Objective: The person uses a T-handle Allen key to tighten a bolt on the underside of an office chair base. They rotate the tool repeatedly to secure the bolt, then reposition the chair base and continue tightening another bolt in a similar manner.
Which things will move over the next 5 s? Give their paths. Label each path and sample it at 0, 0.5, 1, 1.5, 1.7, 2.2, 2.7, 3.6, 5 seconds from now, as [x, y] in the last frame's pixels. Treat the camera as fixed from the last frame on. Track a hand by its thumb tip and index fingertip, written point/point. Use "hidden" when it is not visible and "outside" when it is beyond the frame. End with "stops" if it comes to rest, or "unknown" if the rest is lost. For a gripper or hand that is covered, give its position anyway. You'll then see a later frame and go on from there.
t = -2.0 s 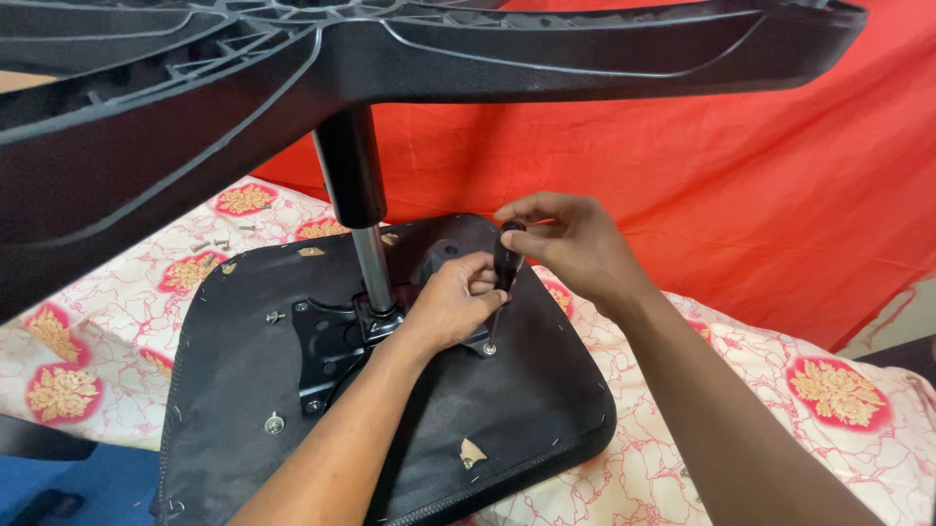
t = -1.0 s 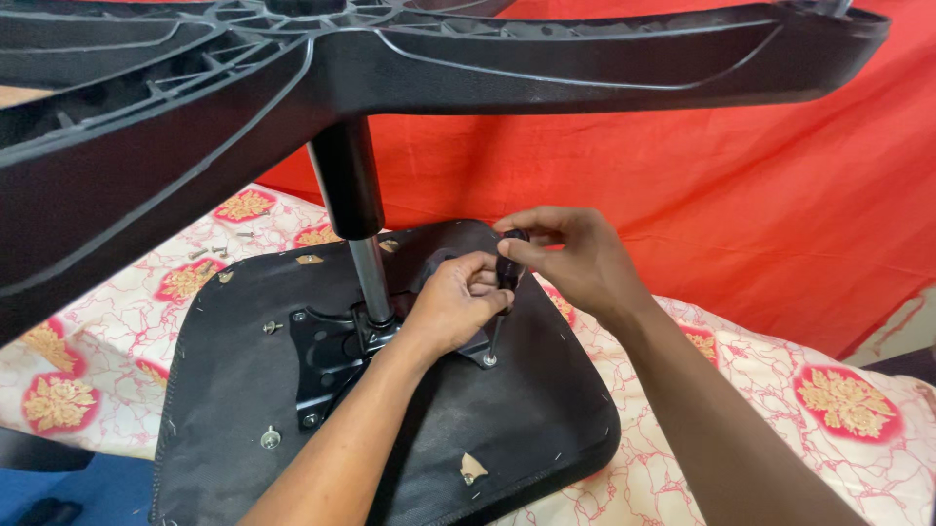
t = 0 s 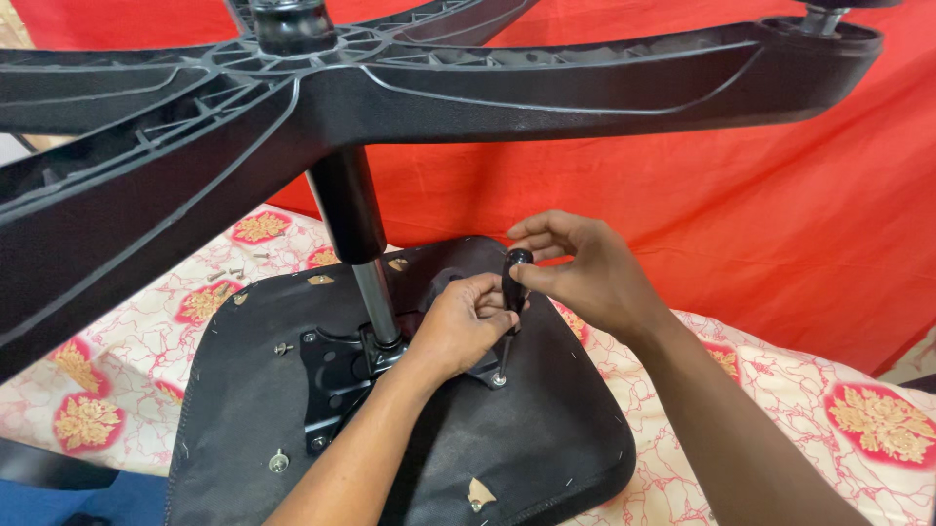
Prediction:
right hand: [514, 273]/[510, 238] [519, 278]/[517, 231] [522, 280]/[524, 237] [529, 274]/[526, 256] [521, 276]/[529, 246] [516, 275]/[529, 246] [514, 274]/[524, 249] [517, 266]/[526, 231] [505, 270]/[512, 226]

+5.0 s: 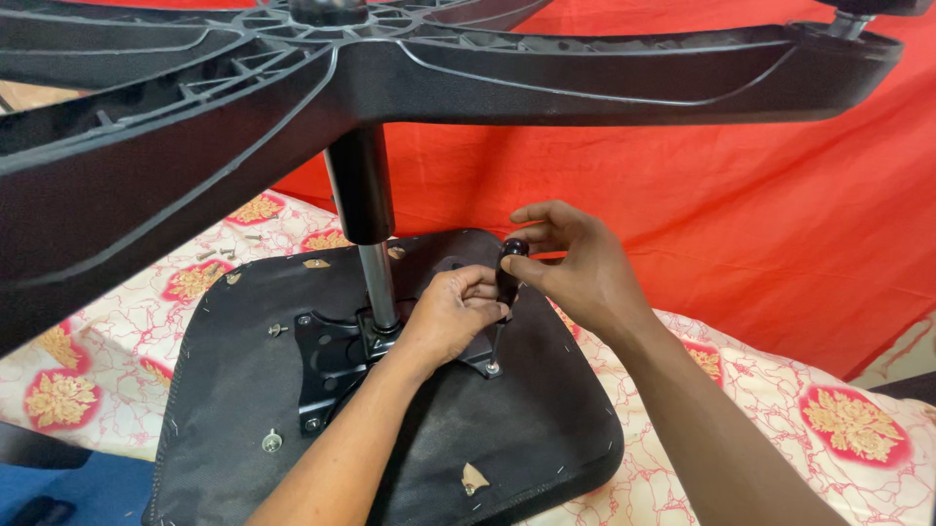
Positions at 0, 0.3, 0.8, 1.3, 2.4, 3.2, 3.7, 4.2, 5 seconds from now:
left hand: [505, 310]/[513, 290] [501, 307]/[510, 282] [514, 317]/[513, 304] [513, 319]/[506, 305] [517, 315]/[509, 294] [520, 313]/[530, 290] [514, 320]/[508, 307] [521, 316]/[534, 295] [522, 321]/[512, 299]
right hand: [509, 263]/[518, 220] [516, 264]/[514, 217] [498, 272]/[504, 234] [506, 271]/[510, 248] [516, 262]/[521, 240] [512, 272]/[515, 231] [512, 267]/[524, 244] [525, 263]/[527, 235] [517, 266]/[522, 242]

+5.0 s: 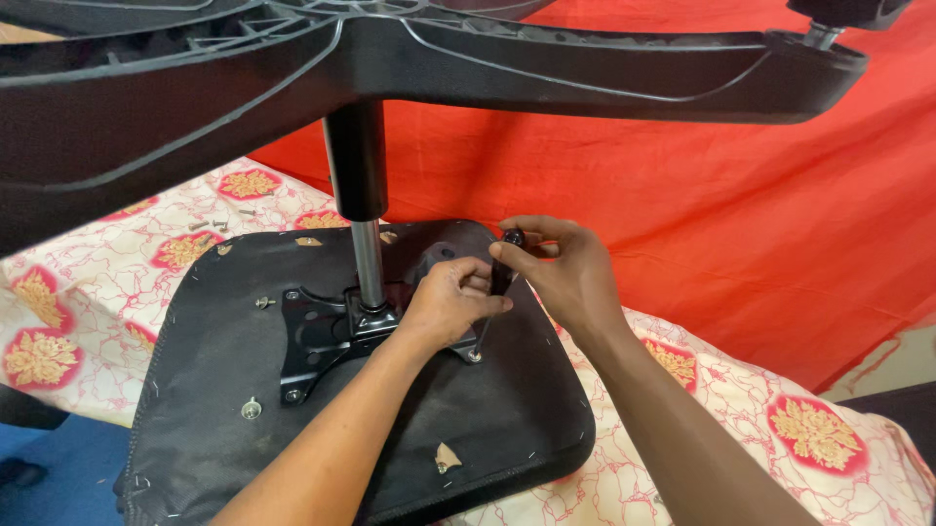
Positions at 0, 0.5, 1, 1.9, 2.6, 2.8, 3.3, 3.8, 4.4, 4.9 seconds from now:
left hand: [503, 308]/[496, 287] [505, 307]/[510, 287] [504, 301]/[501, 280] [496, 306]/[478, 296] [504, 317]/[504, 299] [509, 304]/[515, 289] [504, 320]/[499, 307] [504, 310]/[513, 296] [504, 301]/[501, 282] [504, 299]/[512, 283]

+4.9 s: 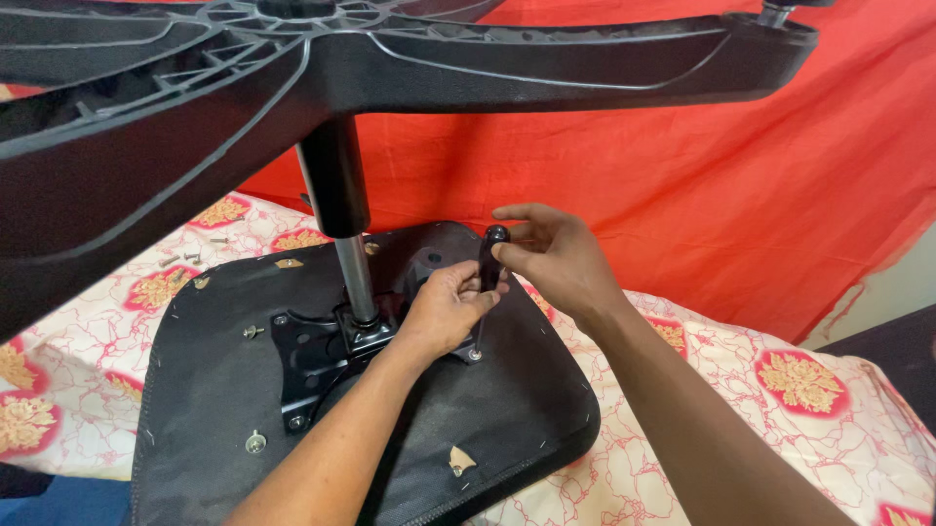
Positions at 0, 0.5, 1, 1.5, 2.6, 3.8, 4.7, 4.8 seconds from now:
black-handled screwdriver: [488, 283] [492, 285] [491, 282] [492, 283] [509, 287] [508, 309] [574, 346] [580, 347]
silver bolt with washer: [474, 354] [477, 356] [477, 354] [476, 353] hidden [418, 403] stops
left hand: [501, 295]/[506, 279] [504, 307]/[490, 303] [504, 307]/[505, 296] [506, 304]/[507, 292] [479, 333]/[474, 327] [336, 365]/[332, 370] [260, 367]/[162, 362] [263, 362]/[174, 353]
right hand: [496, 250]/[493, 219] [488, 251]/[498, 237] [502, 241]/[502, 213] [503, 245]/[506, 213] [531, 241]/[527, 201] [521, 219]/[518, 228] [495, 315]/[531, 317] [495, 314]/[529, 315]

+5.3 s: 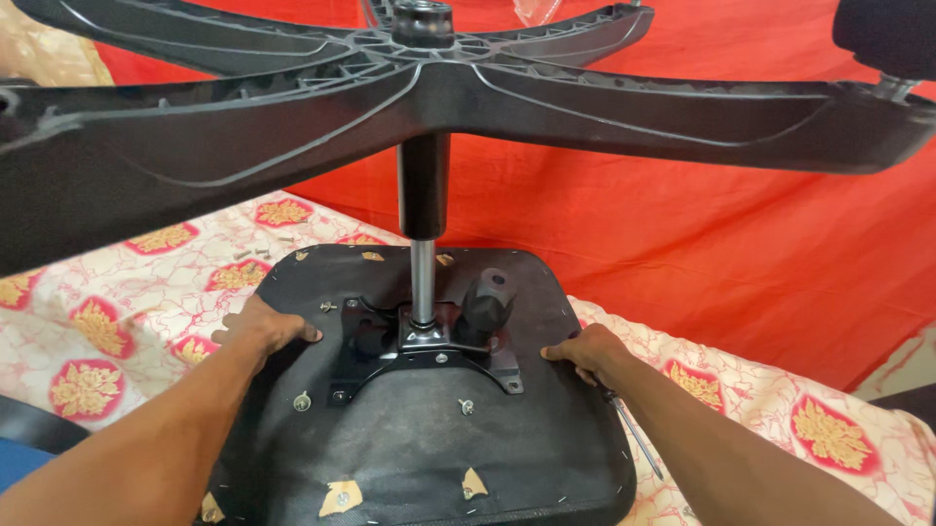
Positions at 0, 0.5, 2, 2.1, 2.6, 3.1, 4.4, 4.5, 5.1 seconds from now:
black-handled screwdriver: [617, 405] [620, 430] [554, 412] [553, 421] [558, 439] [579, 408] [602, 320] [609, 332] [598, 410]
black office chair seat with star base: [423, 320] [430, 316] [419, 336] [421, 338] [429, 338] [412, 326] [423, 311] [424, 310] [409, 312]
left hand: [319, 338]/[262, 306] [330, 307]/[311, 296] [455, 202]/[428, 171] [459, 205]/[434, 176] [464, 211]/[441, 181] [358, 306]/[330, 283] [247, 414]/[232, 416] [247, 398]/[232, 399] [235, 312]/[233, 322]
right hand: [545, 354]/[576, 364] [561, 375]/[587, 381] [480, 360]/[487, 322] [479, 362]/[488, 322] [484, 373]/[500, 327] [529, 343]/[539, 335] [525, 303]/[556, 299] [530, 309]/[561, 305] [525, 353]/[562, 365]

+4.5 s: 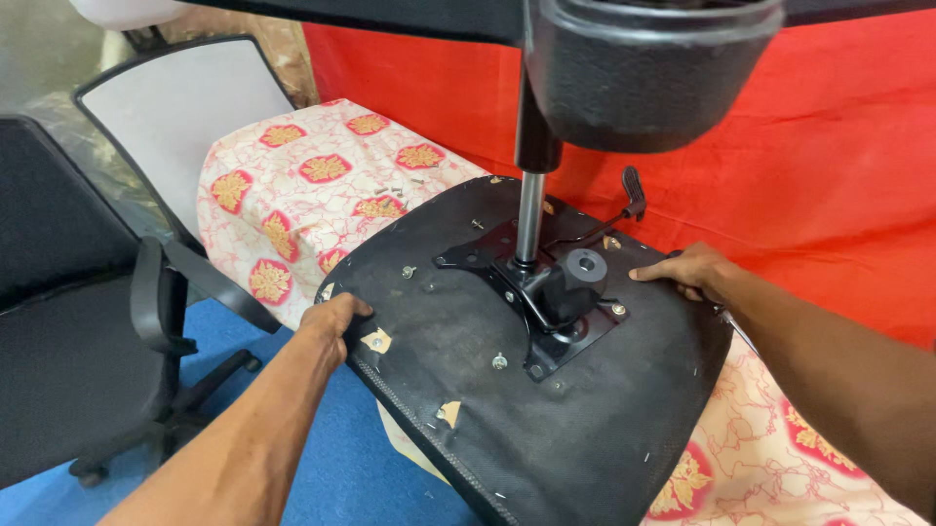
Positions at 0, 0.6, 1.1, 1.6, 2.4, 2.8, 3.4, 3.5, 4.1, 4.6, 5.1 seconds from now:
black-handled screwdriver: [725, 314] [695, 388] [680, 421] [647, 390] [611, 331] [593, 333] stops
black office chair seat with star base: [525, 260] [512, 259] [525, 264] [528, 253] [507, 251] [522, 250] [519, 255] stops
left hand: [368, 307]/[357, 307] [368, 236]/[365, 246] [387, 222]/[388, 236] [416, 268]/[374, 237] [486, 362]/[474, 322] [513, 396]/[476, 317] [515, 391]/[471, 316] stops
right hand: [636, 277]/[672, 278] [621, 318]/[661, 336] [627, 335]/[657, 363] [618, 316]/[631, 298] [600, 244]/[608, 250] [570, 366]/[581, 312] [562, 362]/[568, 307] [563, 362]/[569, 307] [563, 361]/[568, 304] [563, 362]/[570, 308] [569, 351]/[572, 308]

